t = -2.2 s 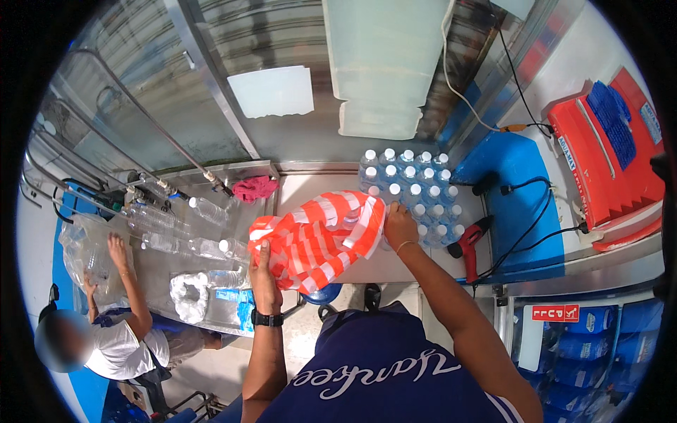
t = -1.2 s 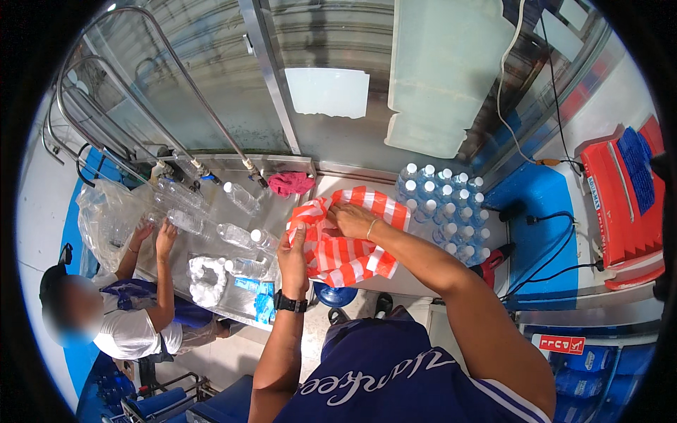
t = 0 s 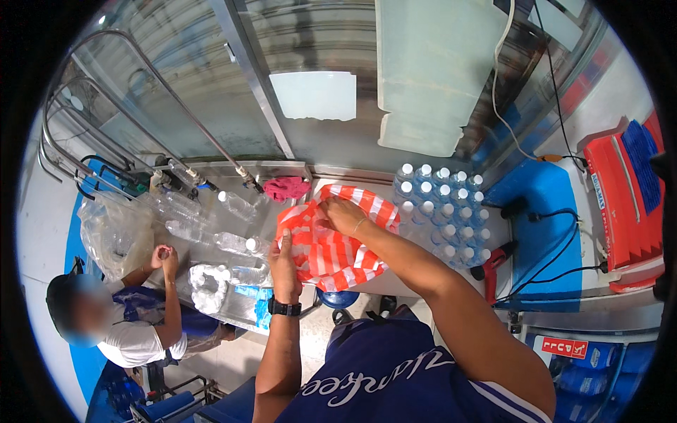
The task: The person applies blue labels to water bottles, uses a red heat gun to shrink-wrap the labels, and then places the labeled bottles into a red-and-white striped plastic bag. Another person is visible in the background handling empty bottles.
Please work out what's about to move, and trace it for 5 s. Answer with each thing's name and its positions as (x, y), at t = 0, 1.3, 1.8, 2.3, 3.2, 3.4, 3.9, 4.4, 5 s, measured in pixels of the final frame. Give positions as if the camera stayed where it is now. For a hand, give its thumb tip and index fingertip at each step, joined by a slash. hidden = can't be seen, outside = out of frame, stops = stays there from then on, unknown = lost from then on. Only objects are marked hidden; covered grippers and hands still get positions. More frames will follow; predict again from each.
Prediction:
pair of blue-labeled water bottles: (444, 242) (442, 245) (428, 240) (311, 242) hidden hidden hidden hidden hidden
pair of blue-labeled water bottles: (463, 244) (463, 244) (463, 244) (463, 244) (460, 243) (459, 243) (419, 225) (364, 241) (370, 242)
left hand: (284, 231)/(291, 229) (278, 254)/(281, 247) (274, 243)/(275, 234) (269, 243)/(276, 233) (370, 279)/(344, 245) (393, 276)/(377, 240) (404, 267)/(404, 248) (401, 276)/(402, 253) (381, 289)/(393, 269)
right hand: (321, 223)/(325, 209) (425, 234)/(447, 222) (433, 241)/(445, 224) (292, 233)/(304, 222) (453, 237)/(474, 228) (452, 232)/(470, 227) (436, 251)/(449, 223) (360, 249)/(363, 232) (396, 237)/(399, 219)

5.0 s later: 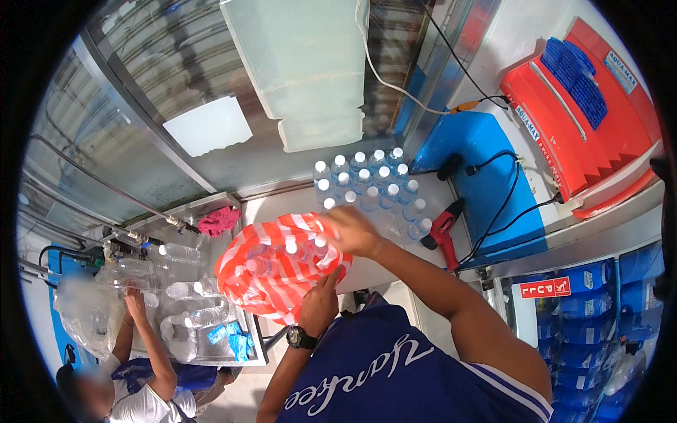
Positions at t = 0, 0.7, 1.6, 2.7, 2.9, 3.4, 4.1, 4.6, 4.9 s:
red-and-white striped plastic bag: (281, 266) (280, 265) (272, 266) (269, 275) (267, 264) (269, 264) (276, 265) (273, 268) (270, 285)
pair of blue-labeled water bottles: (417, 220) (408, 224) (290, 262) hidden hidden hidden hidden hidden hidden
pair of blue-labeled water bottles: (360, 200) (360, 200) (360, 200) (304, 254) (267, 278) (272, 273) hidden hidden hidden
pair of blue-labeled water bottles: (326, 198) (326, 198) (326, 198) (326, 198) (326, 198) (326, 198) (325, 195) (323, 193) (254, 263)
left hand: (332, 292)/(337, 269) (309, 308)/(312, 297) (309, 316)/(307, 296) (252, 312)/(225, 285) (248, 313)/(215, 278) (256, 304)/(216, 285) (239, 287)/(224, 280) (231, 288)/(224, 281) (224, 285)/(219, 278)
right hand: (329, 237)/(326, 218) (422, 219)/(432, 209) (277, 273)/(271, 251) (321, 243)/(328, 225) (252, 286)/(255, 270) (272, 283)/(263, 268) (317, 194)/(324, 183) (327, 173)/(340, 161) (266, 228)/(278, 219)

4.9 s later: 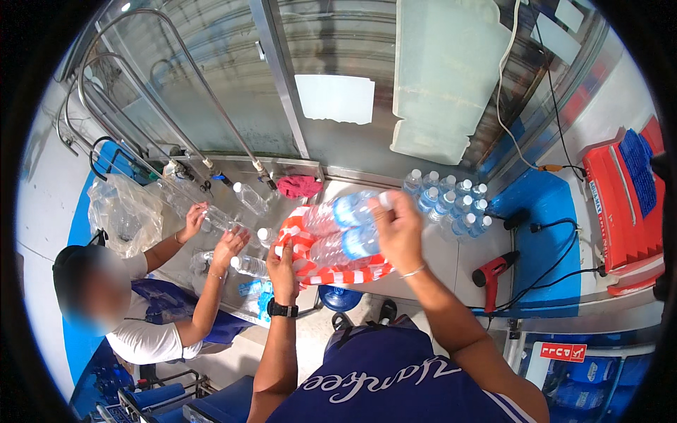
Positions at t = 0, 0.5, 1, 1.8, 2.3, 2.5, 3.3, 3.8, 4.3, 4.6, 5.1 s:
red-and-white striped plastic bag: (333, 259) (348, 240) (343, 242) (346, 243) (353, 249) (345, 249) (349, 249) (345, 254) (346, 249) stops
pair of blue-labeled water bottles: (347, 227) (313, 246) (312, 254) hidden hidden hidden hidden hidden hidden hidden hidden
pair of blue-labeled water bottles: (472, 225) (472, 225) (472, 225) (465, 223) (470, 221) (413, 251) (371, 266) hidden hidden hidden hidden
pair of blue-labeled water bottles: (471, 206) (471, 206) (471, 206) (471, 206) (471, 206) (471, 206) (466, 207) (464, 208) (371, 261) (339, 274) (334, 282)
left hand: (289, 242)/(285, 234) (288, 244)/(294, 234) (297, 248)/(281, 233) (375, 287)/(355, 257) (408, 283)/(413, 261) (404, 288)/(410, 268) (391, 304)/(388, 269) (348, 323)/(352, 288) (349, 312)/(353, 305) (350, 310)/(352, 307) (339, 303)/(346, 296)
right hand: (369, 202)/(380, 199) (302, 240)/(309, 232) (378, 262)/(380, 247) (462, 226)/(470, 212) (497, 220)/(503, 212) (430, 245)/(434, 231) (445, 199)/(450, 189) (464, 203)/(472, 199) (388, 257)/(400, 245) (328, 288)/(337, 275) (363, 273)/(362, 253)

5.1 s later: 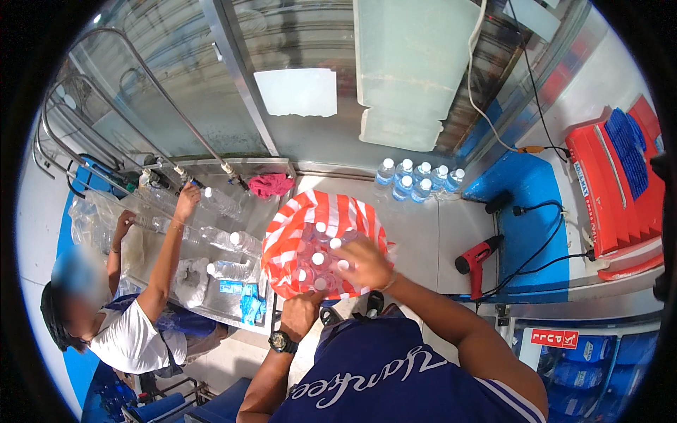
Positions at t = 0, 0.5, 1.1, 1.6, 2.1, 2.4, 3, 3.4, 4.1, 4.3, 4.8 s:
red-and-white striped plastic bag: (322, 243) (339, 245) (400, 243) (418, 242) (429, 237) (421, 239) (412, 247) (414, 247) (412, 252) (412, 251) (406, 249)
pair of blue-labeled water bottles: (411, 189) (411, 189) (411, 189) (411, 189) (411, 189) (411, 189) (409, 189) (438, 174) (387, 277) (385, 281) (379, 279)
left hand: (319, 302)/(325, 294) (310, 278)/(295, 272) (331, 246)/(327, 244) (342, 219)/(342, 232) (362, 222)/(361, 219) (354, 258)/(338, 227) (365, 278)/(366, 261) (347, 282)/(346, 253) (365, 289)/(360, 241) (365, 291)/(357, 244) (349, 271)/(348, 255)
right hand: (340, 270)/(336, 250) (405, 241)/(399, 237) (473, 230)/(464, 225) (489, 216)/(483, 214) (494, 209)/(489, 208) (497, 215)/(490, 211) (398, 195)/(400, 178) (451, 166)/(459, 153) (375, 289)/(381, 269) (371, 290)/(377, 273) (392, 269)/(393, 252)

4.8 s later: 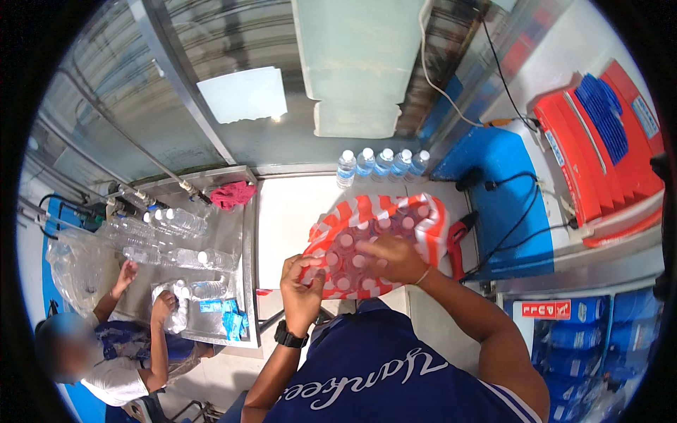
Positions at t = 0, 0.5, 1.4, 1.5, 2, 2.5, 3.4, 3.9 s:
red-and-white striped plastic bag: (377, 243) (360, 246) (364, 249) (364, 249) (364, 251) (367, 248) (363, 242) (375, 247)
pair of blue-labeled water bottles: (355, 166) (352, 167) (368, 240) (359, 243) (339, 243) (324, 249) hidden hidden
left hand: (321, 274)/(318, 258) (319, 266)/(301, 250) (303, 263)/(300, 251) (307, 262)/(304, 249) (299, 253)/(296, 240) (297, 254)/(293, 241) (295, 257)/(294, 246) (309, 282)/(310, 289)
right hand: (366, 264)/(364, 247) (344, 170)/(344, 151) (371, 245)/(371, 214) (348, 247)/(348, 219) (352, 251)/(338, 229) (322, 255)/(319, 248) (312, 288)/(311, 281) (449, 230)/(450, 211)

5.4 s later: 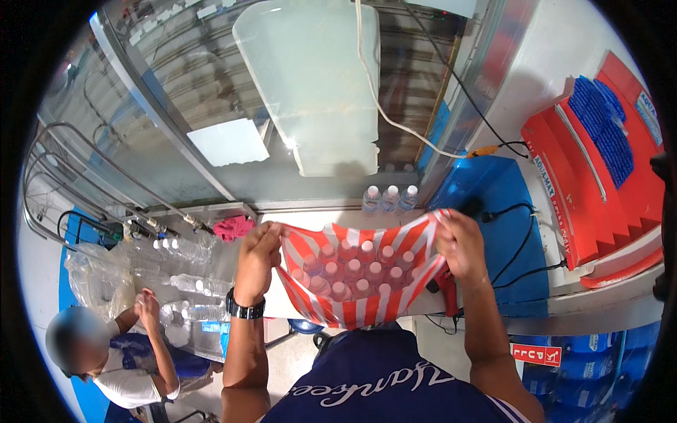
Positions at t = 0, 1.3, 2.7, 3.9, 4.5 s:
blue-labeled water bottle: (408, 199) (408, 199) (382, 278) (348, 303) hidden
left hand: (273, 230)/(281, 244) (289, 280)/(278, 247) (332, 333)/(336, 330) (340, 334)/(341, 324) (371, 337)/(369, 319)
right hand: (447, 220)/(437, 220) (458, 246)/(449, 245) (409, 292)/(419, 261) (339, 321)/(336, 309) (389, 201)/(392, 188)

